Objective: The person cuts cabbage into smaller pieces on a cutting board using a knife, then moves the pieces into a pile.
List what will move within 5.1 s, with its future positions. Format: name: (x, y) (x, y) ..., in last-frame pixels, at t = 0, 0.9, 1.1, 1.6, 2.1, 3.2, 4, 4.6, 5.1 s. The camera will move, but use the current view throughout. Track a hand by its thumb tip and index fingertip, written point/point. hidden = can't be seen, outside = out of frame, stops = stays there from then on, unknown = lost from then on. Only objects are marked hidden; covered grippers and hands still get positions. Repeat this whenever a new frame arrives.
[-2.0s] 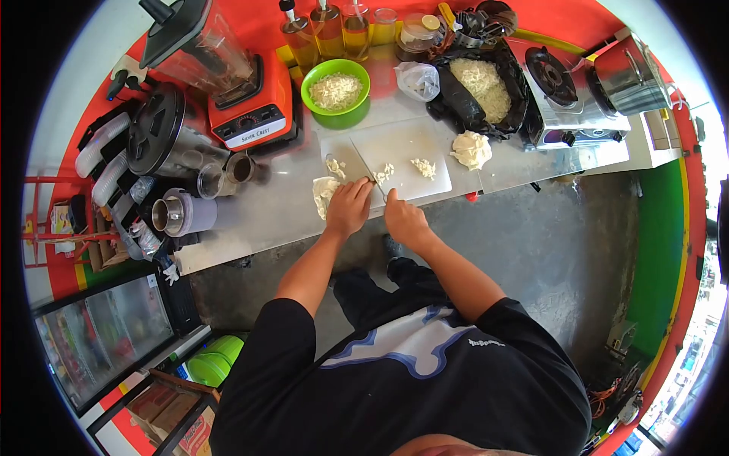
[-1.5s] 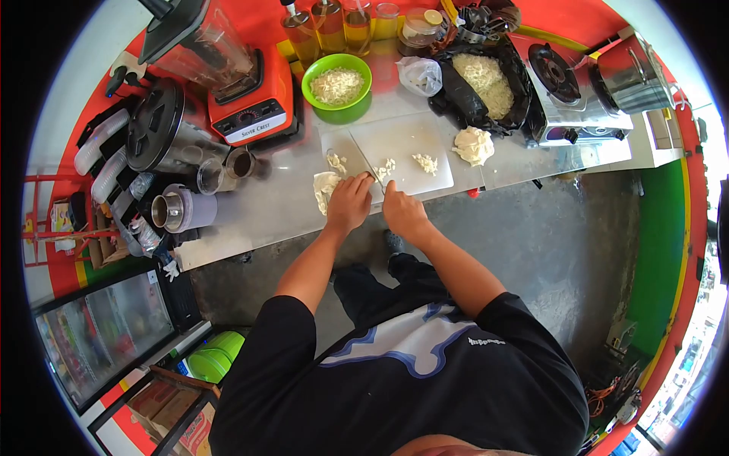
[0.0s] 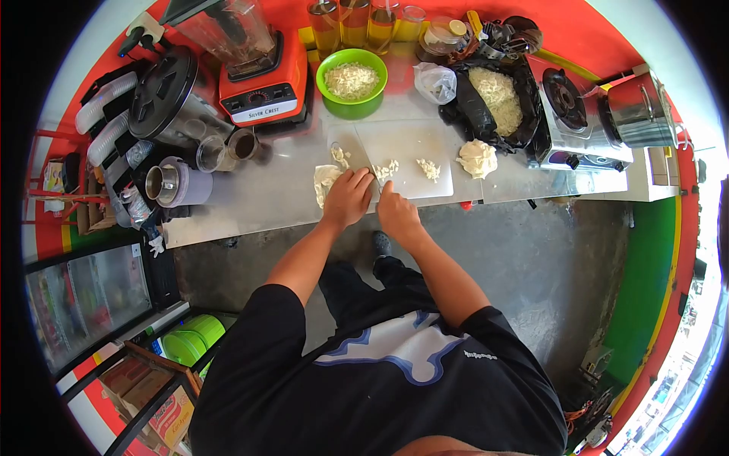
kitchen knife: (375, 176) (375, 177) (396, 174) (390, 185) (386, 202) (430, 198) (426, 185) (415, 180) (405, 175)
small bunch of cabbage strips: (341, 156) (341, 156) (342, 160) (346, 160) (341, 159) (348, 155) (376, 176) hidden hidden
small pile of chopped cabbage: (386, 170) (386, 170) (397, 166) (406, 161) stops
left hand: (366, 186)/(372, 176) (336, 166)/(339, 150) (333, 157)/(338, 142) (340, 154)/(346, 146) (339, 144)/(343, 140) (347, 158)/(354, 149) (375, 182)/(379, 165) (396, 174)/(400, 170) (393, 175)/(396, 174)
right hand: (387, 204)/(391, 191) (391, 210)/(399, 201) (403, 208)/(414, 200) (402, 220)/(411, 209) (404, 232)/(411, 223) (443, 227)/(450, 220) (437, 213)/(444, 204) (432, 207)/(437, 199) (423, 198)/(425, 191)

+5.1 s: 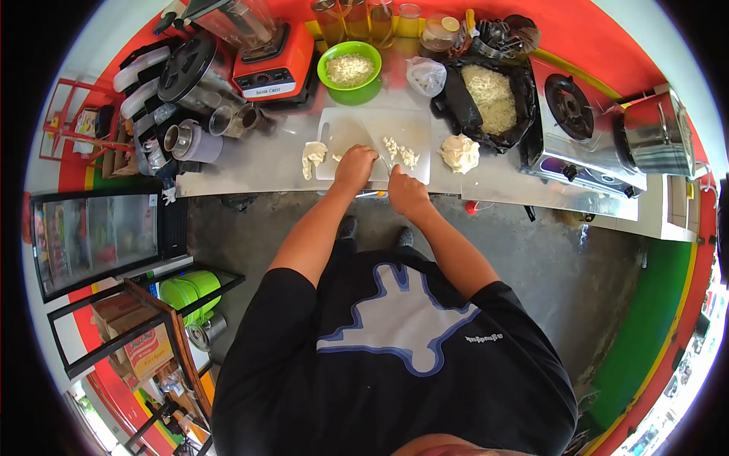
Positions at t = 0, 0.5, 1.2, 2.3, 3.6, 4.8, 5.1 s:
kitchen knife: (382, 158) (378, 154) (375, 148) (374, 147) (374, 159) (369, 149) (369, 152)
right hand: (396, 182)/(399, 176) (394, 184)/(398, 175) (393, 185)/(397, 170) (388, 181)/(393, 170) (382, 185)/(388, 177) stops

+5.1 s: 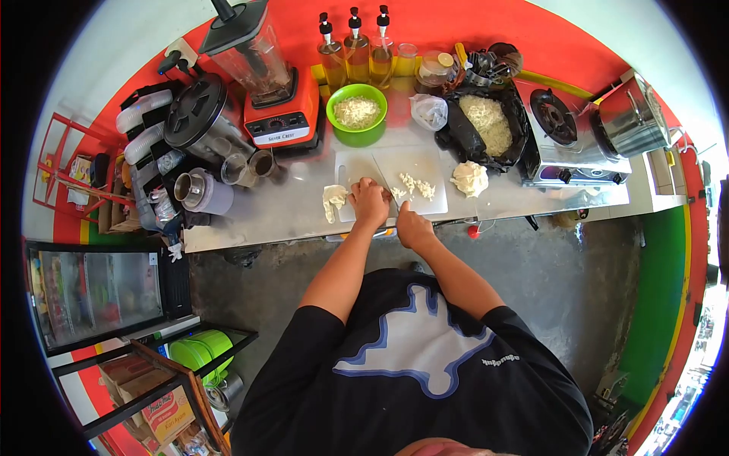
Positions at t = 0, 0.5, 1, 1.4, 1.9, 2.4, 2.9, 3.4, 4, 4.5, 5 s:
left hand: (386, 196)/(386, 193) (382, 197)/(384, 192) (375, 198)/(375, 193) (384, 197)/(384, 192) (388, 193)/(386, 192) (383, 192)/(384, 193) (384, 190)/(383, 189) (369, 195)/(369, 185) (376, 196)/(378, 193) stops

